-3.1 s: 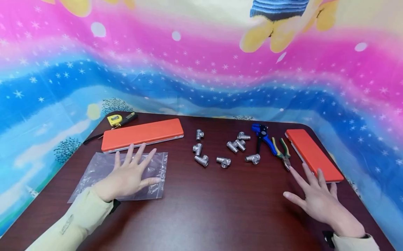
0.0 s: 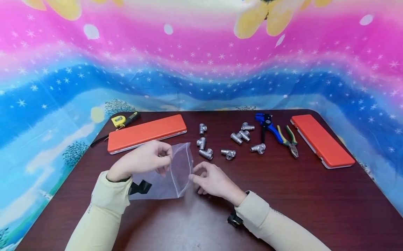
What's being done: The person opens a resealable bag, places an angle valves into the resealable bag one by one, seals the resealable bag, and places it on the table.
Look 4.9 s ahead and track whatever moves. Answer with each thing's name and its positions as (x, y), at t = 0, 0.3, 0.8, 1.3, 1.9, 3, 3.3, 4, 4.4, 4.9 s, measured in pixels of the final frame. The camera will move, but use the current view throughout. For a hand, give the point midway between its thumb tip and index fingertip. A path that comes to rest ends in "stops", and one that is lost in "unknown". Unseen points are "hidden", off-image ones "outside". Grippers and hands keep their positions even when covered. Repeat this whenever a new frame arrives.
clear resealable plastic bag: (161, 174) (171, 183) (170, 183) (166, 169) (169, 176) (175, 174) (178, 171) (171, 175) (167, 175) (166, 175)
left hand: (167, 162) (186, 168) (185, 162) (160, 150) (166, 162) (174, 174) (181, 169) (180, 177) (177, 177) (175, 175)
right hand: (188, 176) (186, 177) (186, 173) (191, 169) (194, 168) (196, 171) (196, 173) (210, 159) (201, 152) (205, 156)

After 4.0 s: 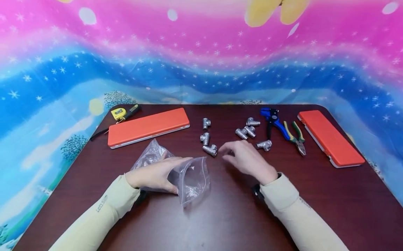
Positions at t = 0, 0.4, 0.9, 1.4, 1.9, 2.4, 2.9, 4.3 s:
clear resealable plastic bag: (174, 174) (171, 173) (170, 172) (169, 170) (166, 170) (167, 173) stops
metal angle valve: (210, 150) (210, 150) (210, 151) (210, 156) (189, 174) (186, 178) (186, 177) hidden
metal angle valve: (233, 151) (233, 151) (233, 151) (233, 151) (233, 151) (233, 151) (233, 153) (187, 176)
left hand: (184, 175) (181, 175) (179, 172) (178, 171) (178, 172) (177, 173) stops
right hand: (215, 156) (205, 149) (210, 153) (205, 157) (184, 174) (221, 149) (229, 152) (183, 172)

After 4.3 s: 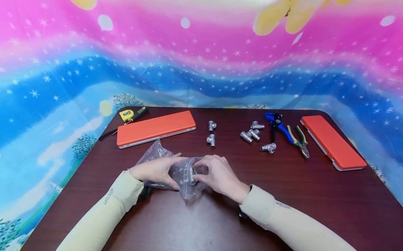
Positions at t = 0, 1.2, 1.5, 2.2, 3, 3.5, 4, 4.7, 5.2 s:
metal angle valve: (211, 140) (218, 146) (213, 165) (196, 169) (200, 172) stops
metal angle valve: (212, 125) (212, 125) (212, 125) (212, 125) (212, 125) (214, 128) (215, 131) (194, 178) (205, 190)
right hand: (191, 171) (215, 147) (211, 167) (198, 165) (215, 128) (205, 129) (211, 136) (189, 174) (204, 166)

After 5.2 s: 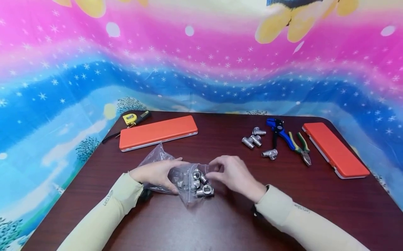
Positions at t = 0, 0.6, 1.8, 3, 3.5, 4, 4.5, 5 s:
metal angle valve: (205, 190) (205, 190) (205, 187) (187, 183) (187, 184) (187, 183) hidden hidden
metal angle valve: (270, 153) (270, 153) (270, 153) hidden (261, 151) (203, 175) (198, 174) (197, 176)
right hand: (205, 170) (260, 161) (205, 189) (263, 154) (253, 157) (198, 175) (190, 173) (201, 168)

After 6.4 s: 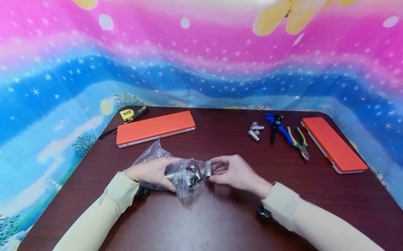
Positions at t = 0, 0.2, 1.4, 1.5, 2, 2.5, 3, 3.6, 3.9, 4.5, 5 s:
clear resealable plastic bag: (169, 173) (168, 173) (168, 172) (167, 172) (167, 172) (167, 172) (164, 171) stops
metal angle valve: (208, 169) (194, 174) (193, 174) (192, 174) (193, 175) hidden hidden hidden hidden hidden hidden
metal angle valve: (254, 135) (254, 135) hidden hidden hidden (206, 172) (189, 178) (189, 181) (187, 183) (182, 184) (183, 183)
right hand: (206, 170) (192, 176) (246, 135) (246, 136) (250, 138) (204, 174) (185, 179) (188, 185) (187, 188) (181, 191) (182, 186)

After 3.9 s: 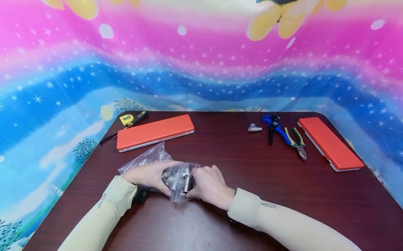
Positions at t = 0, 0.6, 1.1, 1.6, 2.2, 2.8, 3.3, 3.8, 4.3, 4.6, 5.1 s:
clear resealable plastic bag: (162, 172) (162, 171) (161, 172) (160, 172) (160, 172) (160, 171) (159, 171) (159, 171) (160, 177) (163, 178) (160, 180)
metal angle valve: (254, 128) (254, 128) (254, 128) (252, 128) (251, 127) (232, 136) (188, 171) (182, 174) (180, 174) (181, 175) (184, 172)
left hand: (178, 179) (176, 177) (176, 178) (174, 177) (173, 177) (173, 176) (173, 175) (172, 175) (177, 154) (190, 164) (189, 163)
right hand: (187, 189) (182, 192) (182, 187) (238, 136) (248, 131) (230, 139) (187, 173) (184, 177) (169, 197) (169, 200) (179, 194)

